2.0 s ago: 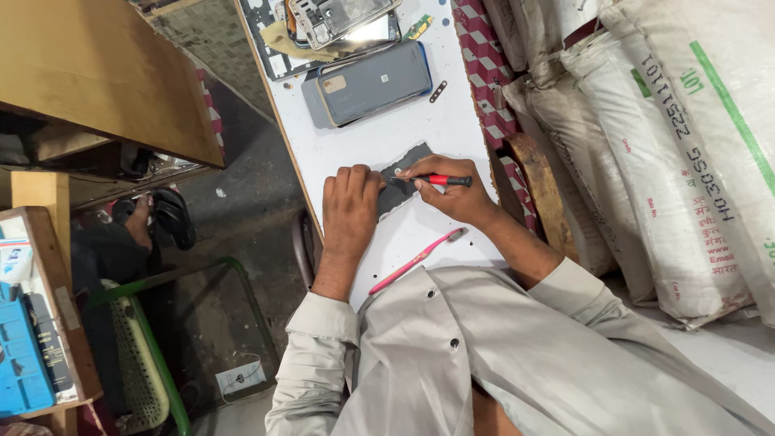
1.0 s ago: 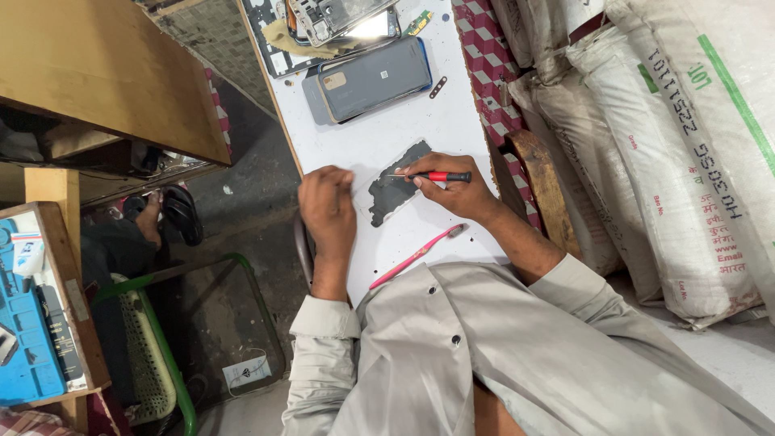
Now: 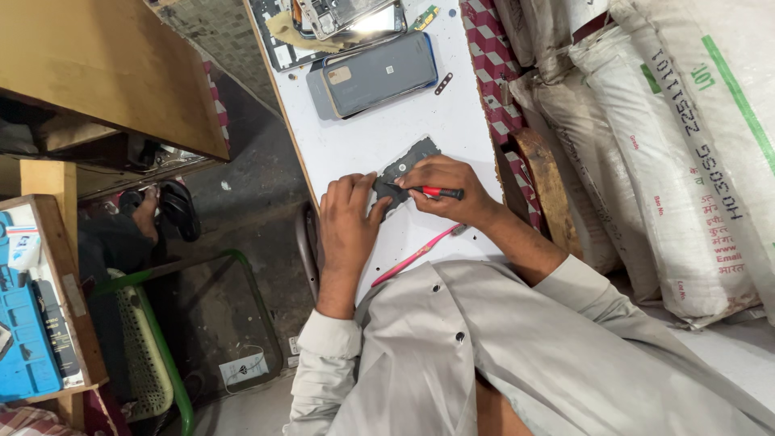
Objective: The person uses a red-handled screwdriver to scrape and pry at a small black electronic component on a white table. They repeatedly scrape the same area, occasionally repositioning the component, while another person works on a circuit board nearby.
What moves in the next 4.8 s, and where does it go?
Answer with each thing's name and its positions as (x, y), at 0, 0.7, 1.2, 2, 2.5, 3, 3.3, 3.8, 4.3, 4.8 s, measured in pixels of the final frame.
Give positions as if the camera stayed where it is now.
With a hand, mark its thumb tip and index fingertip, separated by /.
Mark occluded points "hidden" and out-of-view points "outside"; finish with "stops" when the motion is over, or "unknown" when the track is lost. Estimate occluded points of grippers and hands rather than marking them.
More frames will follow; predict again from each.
red and black screwdriver: (431, 191) (426, 187) (426, 186) (442, 171) (440, 173) (440, 174) (438, 175) (434, 185) stops
left hand: (387, 201)/(374, 175) (389, 195)/(375, 171) (389, 194)/(374, 172) (386, 178)/(382, 169) (380, 181)/(382, 172) (368, 153)/(367, 149) (278, 178)/(281, 200) (276, 223)/(250, 210) (406, 207)/(377, 178) (402, 204)/(376, 178)
right hand: (413, 193)/(404, 184) (408, 189)/(401, 179) (406, 185)/(401, 177) (419, 175)/(413, 165) (419, 176)/(411, 164) (419, 178)/(411, 168) (418, 179)/(409, 169) (415, 188)/(408, 179) stops

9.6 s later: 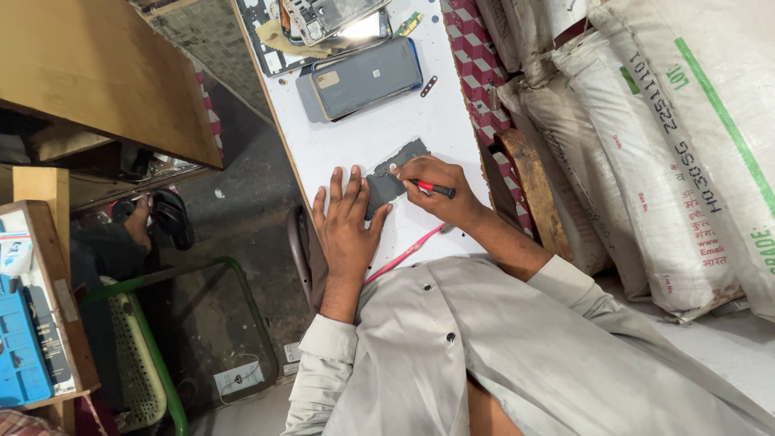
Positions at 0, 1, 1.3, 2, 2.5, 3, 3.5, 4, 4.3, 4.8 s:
left hand: (389, 206)/(365, 182) (390, 207)/(366, 182) (389, 207)/(366, 183) (389, 208)/(365, 183) (390, 209)/(365, 184) (389, 209)/(365, 185) (389, 209)/(366, 185) (388, 206)/(364, 183) (383, 191)/(372, 171) (386, 188)/(375, 168)

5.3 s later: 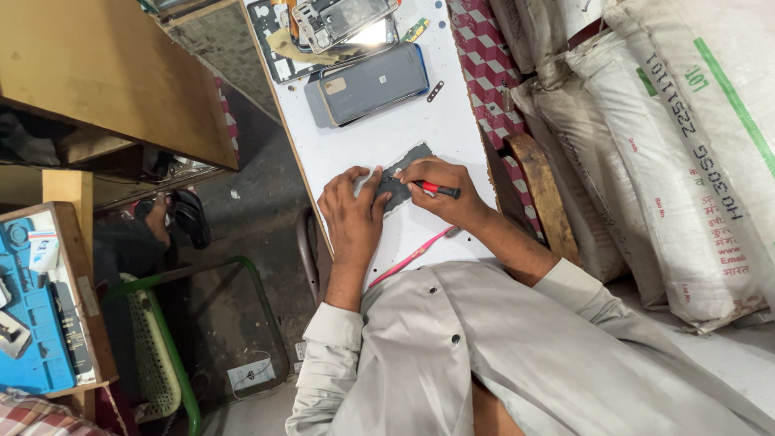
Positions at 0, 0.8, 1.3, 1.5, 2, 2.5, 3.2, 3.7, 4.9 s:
left hand: (391, 196)/(381, 170) (387, 198)/(375, 171) (387, 202)/(373, 177) (385, 202)/(365, 179) (385, 202)/(368, 179) (395, 202)/(372, 165) (397, 200)/(374, 166) (397, 199)/(378, 170) (397, 197)/(380, 171)

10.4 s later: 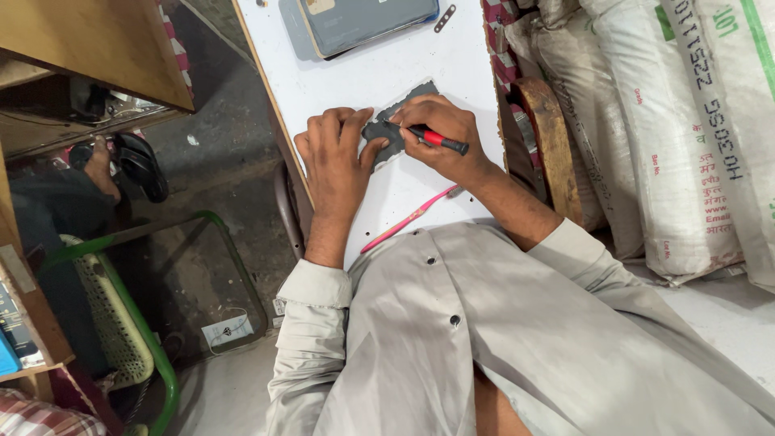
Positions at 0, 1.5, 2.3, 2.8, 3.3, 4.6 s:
red and black screwdriver: (431, 137) (430, 137) (432, 138) (430, 136) (435, 132) (447, 129)
left hand: (387, 144)/(368, 111) (388, 149)/(370, 117) (387, 146)/(370, 117) (387, 146)/(369, 118) (388, 146)/(370, 119) (372, 138)/(368, 135)

